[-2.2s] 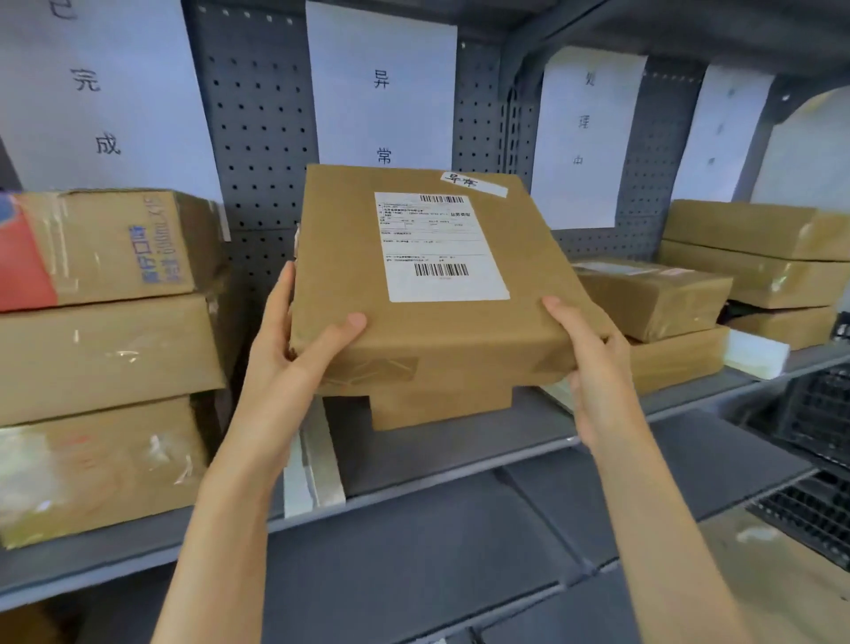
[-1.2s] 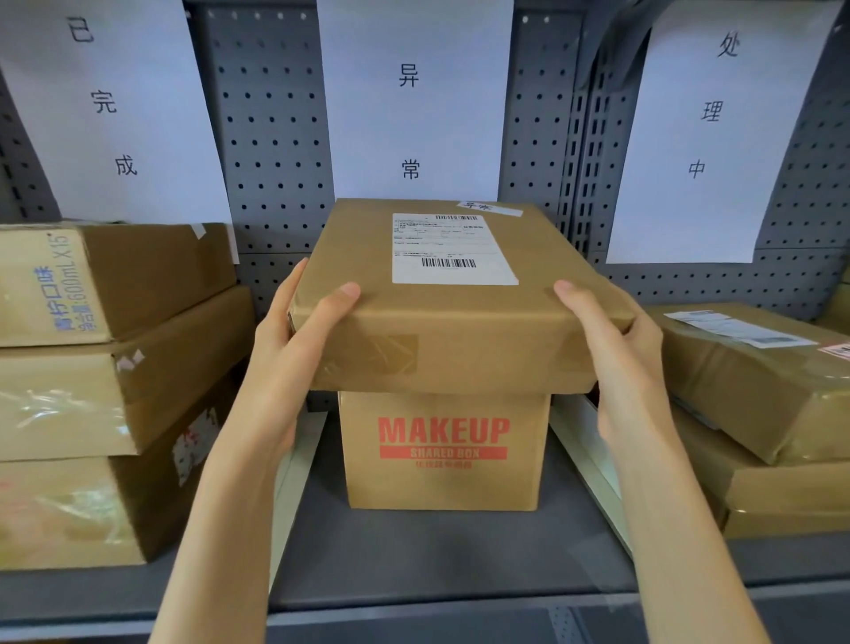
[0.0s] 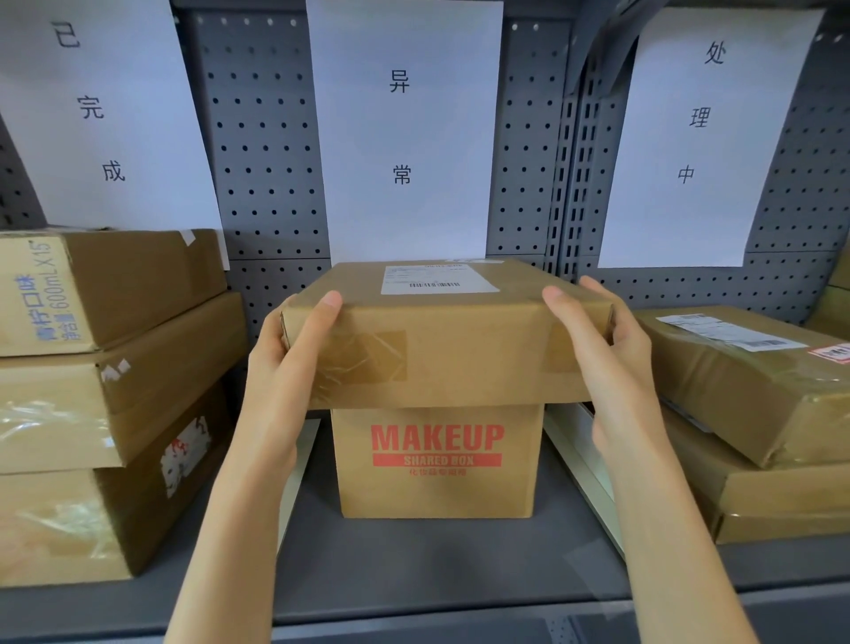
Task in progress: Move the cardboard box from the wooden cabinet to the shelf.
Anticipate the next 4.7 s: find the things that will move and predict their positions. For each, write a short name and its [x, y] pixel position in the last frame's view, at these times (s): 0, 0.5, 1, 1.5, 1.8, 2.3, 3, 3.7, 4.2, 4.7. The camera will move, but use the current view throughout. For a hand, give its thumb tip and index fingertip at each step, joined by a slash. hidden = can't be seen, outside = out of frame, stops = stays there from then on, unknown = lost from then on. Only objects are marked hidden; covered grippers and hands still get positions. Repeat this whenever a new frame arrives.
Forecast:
left hand: [329, 292]/[318, 284] [360, 318]/[313, 259] [266, 390]/[253, 371] outside unknown
right hand: [553, 281]/[585, 260] [519, 305]/[545, 266] [434, 374]/[446, 331] outside unknown

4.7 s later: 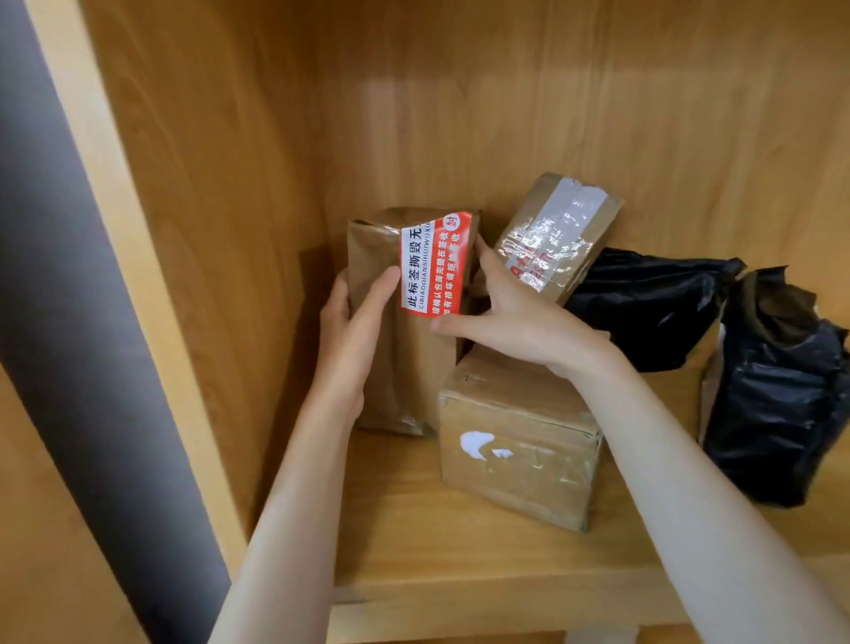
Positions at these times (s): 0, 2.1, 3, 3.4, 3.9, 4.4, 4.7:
cardboard box with red seal: [412, 316] outside outside outside outside outside outside
left hand: [396, 265]/[379, 251] outside outside outside outside outside outside
right hand: [418, 321]/[469, 226] outside outside outside outside outside outside

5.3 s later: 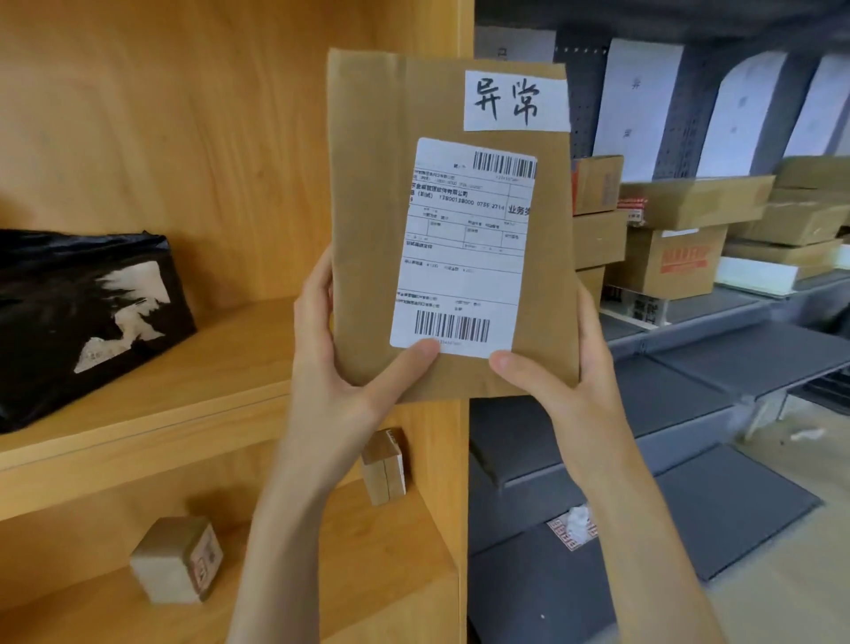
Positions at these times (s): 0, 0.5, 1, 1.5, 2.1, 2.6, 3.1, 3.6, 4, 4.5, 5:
cardboard box with red seal: [454, 226] [739, 253] [820, 230] [764, 132] [679, 143] [646, 170] [641, 156] [641, 156] [641, 156] [641, 156] hidden
left hand: [442, 342]/[354, 234] outside/[790, 250] outside/[849, 208] [843, 165]/[806, 126] [777, 119]/[741, 104] [724, 111]/[683, 114] [744, 120]/[711, 101] [797, 187]/[775, 181] outside/[847, 278] outside outside
right hand: [489, 361]/[540, 260] outside outside outside [791, 120]/[781, 104] [747, 113]/[724, 120] [761, 123]/[765, 106] [821, 185]/[811, 169] outside outside [818, 543]/[757, 495]

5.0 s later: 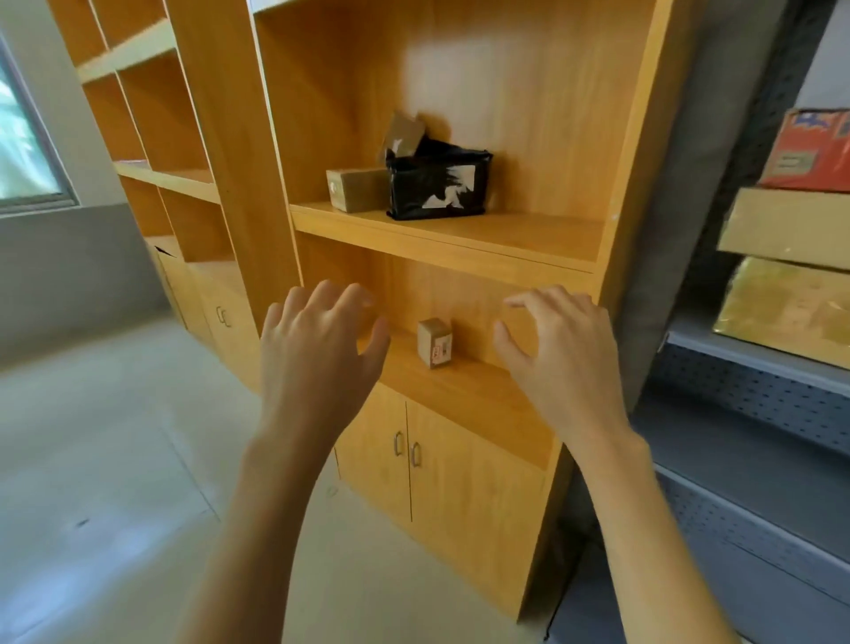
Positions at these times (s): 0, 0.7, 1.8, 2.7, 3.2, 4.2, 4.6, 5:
narrow cardboard box with red-bordered sticker: [357, 189] [357, 189] [357, 189] [363, 183] [350, 179] [336, 159] [335, 141] [337, 151]
left hand: [384, 317]/[364, 306] [303, 230]/[294, 225] [320, 179]/[317, 169] [320, 181]/[327, 174] [329, 187]/[334, 177] [292, 150]/[316, 149] [301, 149]/[322, 145] [306, 162]/[322, 144]
right hand: [497, 321]/[508, 305] [370, 242]/[377, 236] [341, 183]/[361, 169] [342, 178]/[357, 170] [325, 182]/[344, 151] [322, 150]/[352, 142] [313, 149]/[347, 147] [315, 155]/[341, 154]

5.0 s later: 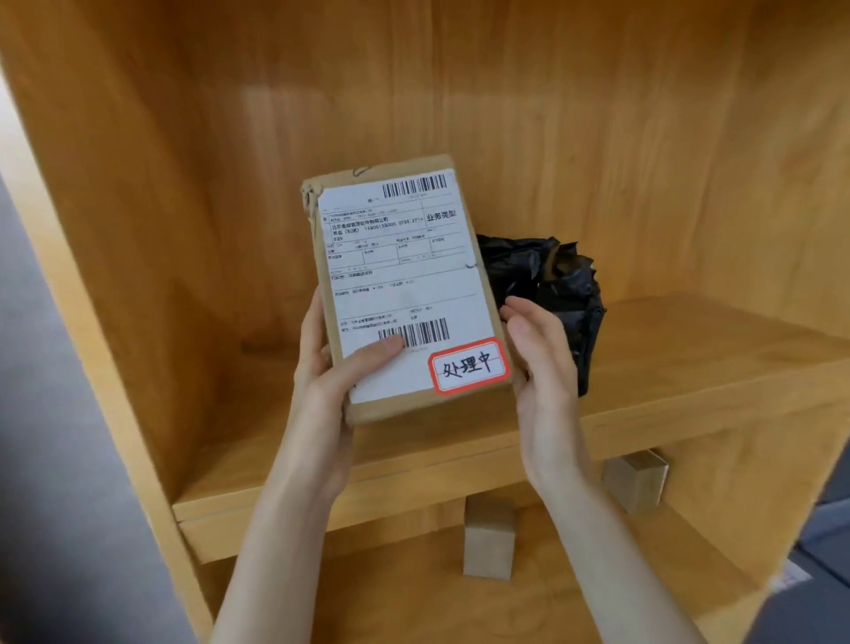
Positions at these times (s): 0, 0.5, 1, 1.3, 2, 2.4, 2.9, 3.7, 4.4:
narrow cardboard box with red-bordered sticker: [405, 289] [584, 337] outside outside outside outside outside outside outside
left hand: [399, 350]/[351, 279] [564, 426]/[501, 296] outside outside outside outside outside outside outside
right hand: [513, 327]/[499, 299] [700, 382]/[715, 360] outside outside outside outside outside outside outside

